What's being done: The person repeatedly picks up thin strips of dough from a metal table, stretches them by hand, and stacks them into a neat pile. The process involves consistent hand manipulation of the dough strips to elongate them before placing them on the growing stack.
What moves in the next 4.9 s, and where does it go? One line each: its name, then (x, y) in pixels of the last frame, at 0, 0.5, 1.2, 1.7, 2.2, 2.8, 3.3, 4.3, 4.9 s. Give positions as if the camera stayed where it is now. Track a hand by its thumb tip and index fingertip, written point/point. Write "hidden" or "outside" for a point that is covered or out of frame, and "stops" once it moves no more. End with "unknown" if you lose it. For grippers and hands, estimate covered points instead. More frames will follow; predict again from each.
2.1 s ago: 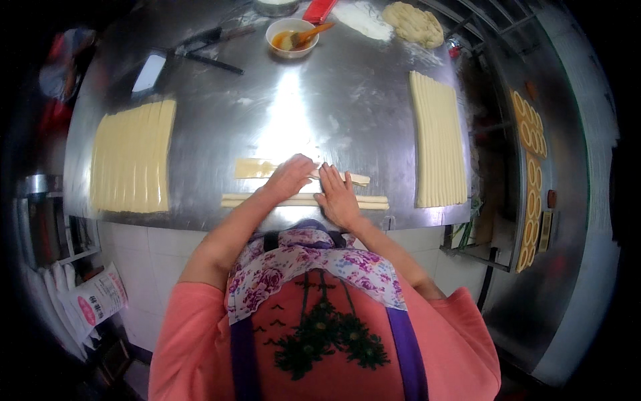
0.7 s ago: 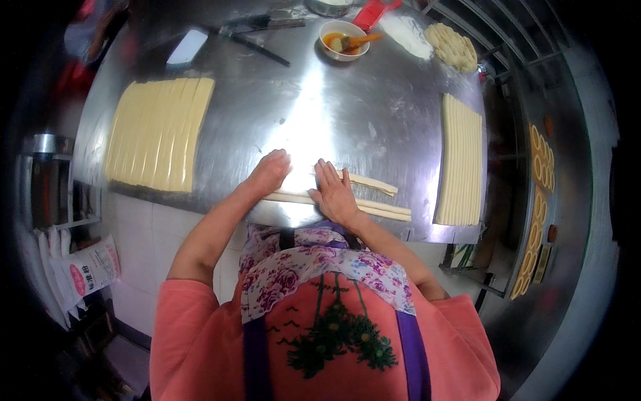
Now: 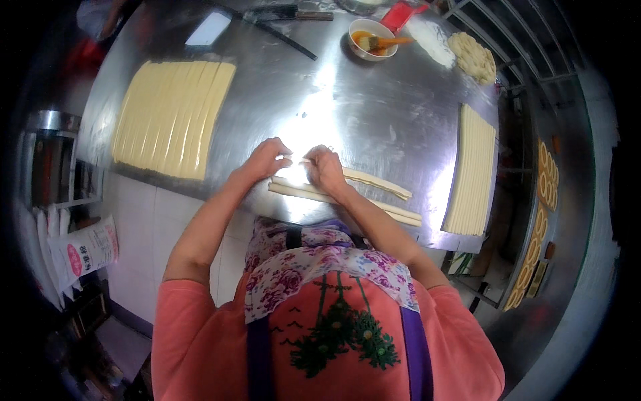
pale yellow dough strip: (347, 173) (347, 174) (342, 182) (347, 184) (347, 184) (345, 190) (349, 191) stops
pale yellow dough strip: (210, 118) (210, 118) (210, 118) (210, 118) (210, 118) (210, 118) (210, 118) (211, 121) (251, 171)
left hand: (289, 162)/(286, 156) (284, 168)/(284, 165) (274, 167)/(276, 161) (369, 194)/(368, 181) (397, 205)/(399, 202) (319, 186)/(318, 180) (273, 176)/(276, 169) (213, 171)/(217, 177) (195, 173)/(201, 170)
right hand: (302, 164)/(305, 159) (296, 173)/(301, 168) (395, 202)/(394, 195) (409, 208)/(405, 199) (406, 223)/(407, 203) (406, 228)/(409, 203) (313, 203)/(314, 179) (230, 77)/(233, 68) (310, 172)/(312, 161)

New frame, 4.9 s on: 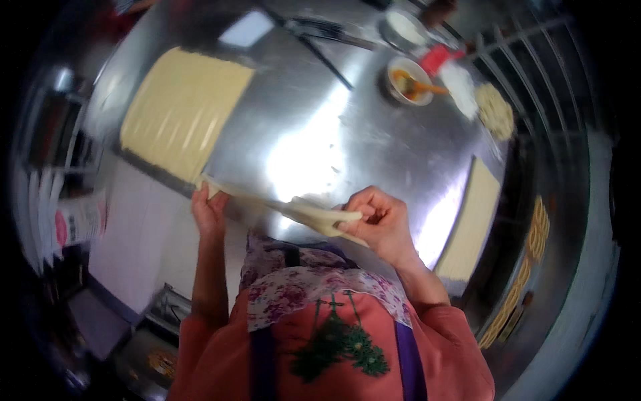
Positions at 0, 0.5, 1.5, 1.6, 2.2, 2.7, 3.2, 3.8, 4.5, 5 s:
pale yellow dough strip: (278, 206) (375, 210) (372, 210) (371, 210) (371, 210) (365, 208) (365, 210) (363, 209) (359, 207) (359, 207)
left hand: (207, 182)/(213, 179) (320, 177)/(318, 163) (369, 220)/(378, 213) (374, 222)/(384, 216) (364, 212)/(369, 208) (349, 212)/(354, 203) (343, 201)/(346, 198) (323, 193)/(324, 191) (304, 184)/(306, 176) (298, 190)/(297, 185)
right hand: (340, 221)/(342, 209) (402, 223)/(406, 215) (390, 237)/(400, 221) (378, 238)/(394, 219) (372, 235)/(386, 214) (356, 228)/(369, 207) (347, 226)/(359, 202) (330, 218)/(340, 193) (322, 193)/(328, 185) (319, 200)/(318, 197)

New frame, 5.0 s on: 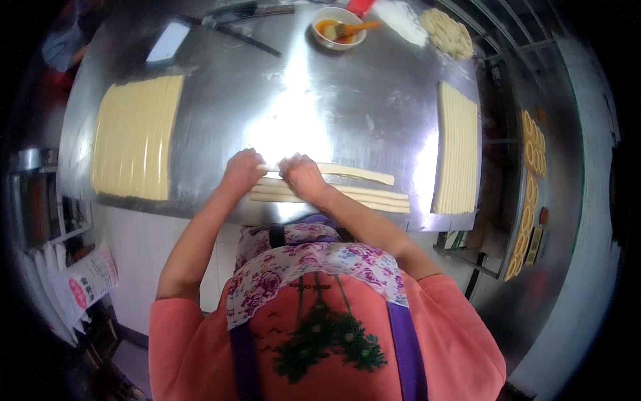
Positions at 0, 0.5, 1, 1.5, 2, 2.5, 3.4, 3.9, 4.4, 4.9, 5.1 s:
pale yellow dough strip: (324, 168) (331, 175) (336, 175) (337, 176) (334, 177) (324, 179) (335, 181) stops
pale yellow dough strip: (166, 136) (166, 136) (166, 136) (166, 136) (166, 136) (166, 136) (166, 136) (164, 136) (202, 186) (338, 157) (335, 156)
left hand: (263, 170)/(261, 166) (256, 172)/(254, 166) (247, 170)/(253, 160) (383, 196)/(389, 184) (386, 196)/(389, 187) (324, 185)/(326, 180) (167, 199)/(166, 196) (170, 190)/(173, 194) (162, 199)/(166, 199) (270, 143)/(262, 133) (342, 154)/(340, 133)
right hand: (287, 173)/(284, 171) (363, 184)/(362, 177) (399, 188)/(395, 183) (402, 195)/(398, 185) (402, 197)/(401, 183) (386, 205)/(390, 184) (224, 90)/(226, 78) (177, 94)/(181, 86) (244, 180)/(250, 168) (388, 164)/(394, 153) (384, 166)/(386, 156)

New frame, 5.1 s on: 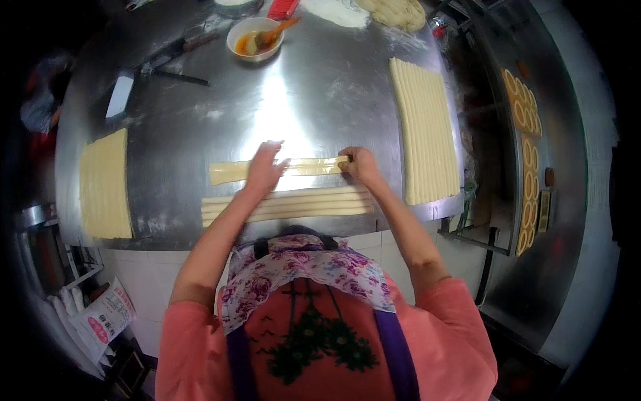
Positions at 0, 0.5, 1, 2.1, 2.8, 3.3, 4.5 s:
pale yellow dough strip: (279, 168) (279, 170) (282, 170) (276, 172) (270, 172) (265, 174) (254, 176)
left hand: (287, 164)/(281, 143) (329, 179)/(331, 172) (317, 174)/(321, 166) (282, 178)/(285, 171) (258, 177)/(257, 173) (242, 177)/(248, 169) (222, 186)/(220, 180)
right hand: (342, 165)/(343, 154) (352, 190)/(344, 175) (326, 191)/(332, 165) (292, 191)/(298, 163) (269, 195)/(273, 166) unknown

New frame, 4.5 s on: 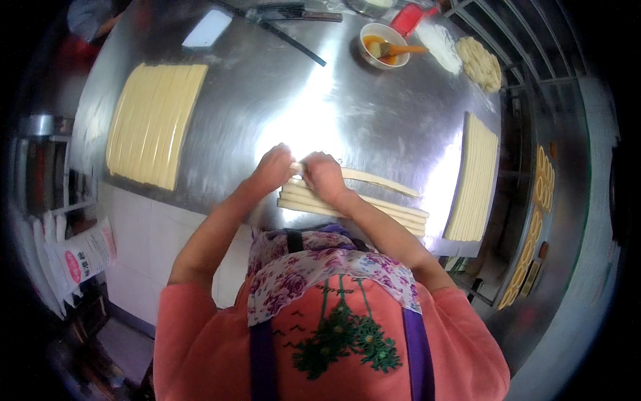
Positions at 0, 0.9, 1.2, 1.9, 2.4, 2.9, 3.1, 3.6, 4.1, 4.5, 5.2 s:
pale yellow dough strip: (355, 174) (348, 180) (367, 185) (349, 182) (366, 191) (358, 189) stops
pale yellow dough strip: (182, 125) (182, 125) (182, 125) (182, 125) (182, 125) (182, 125) (182, 125) (180, 137) (242, 177) (362, 168) (368, 174)
left hand: (293, 168)/(293, 161) (278, 169)/(279, 160) (322, 175)/(326, 166) (345, 186)/(344, 180) (313, 179)/(314, 174) (206, 194)/(199, 189) (180, 195)/(177, 192) (177, 184)/(178, 187) (184, 184)/(191, 173) (303, 146)/(302, 142) (400, 193)/(403, 182)
right hand: (303, 171)/(305, 167) (397, 197)/(396, 191) (411, 203)/(407, 195) (405, 206)/(403, 197) (343, 189)/(340, 180) (264, 119)/(266, 116) (217, 76)/(226, 71) (193, 102)/(193, 95) (277, 158)/(282, 142) (411, 173)/(416, 162) (411, 191)/(410, 181)

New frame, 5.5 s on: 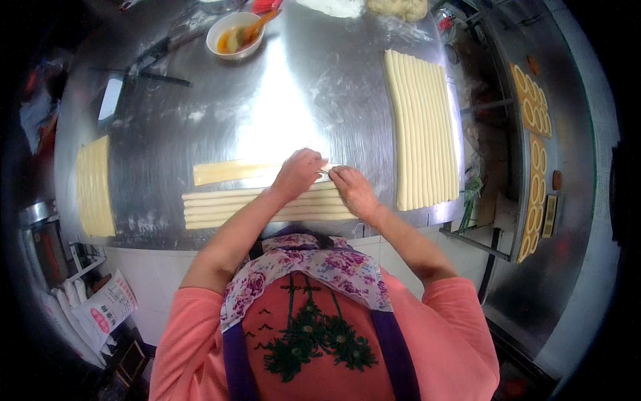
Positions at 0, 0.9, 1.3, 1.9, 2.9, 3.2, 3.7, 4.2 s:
pale yellow dough strip: (263, 170) (262, 170) (261, 171) (259, 172) (251, 174) (247, 175) (251, 176) (259, 176)
left hand: (318, 173)/(319, 163) (283, 173)/(287, 163) (270, 172)/(269, 168) (247, 170)/(247, 169) (213, 177)/(213, 174) (205, 181)/(203, 177) (209, 181)/(205, 178) (197, 184)/(199, 180)
right hand: (341, 187)/(332, 172) (299, 187)/(308, 158) (276, 189)/(283, 160) unknown

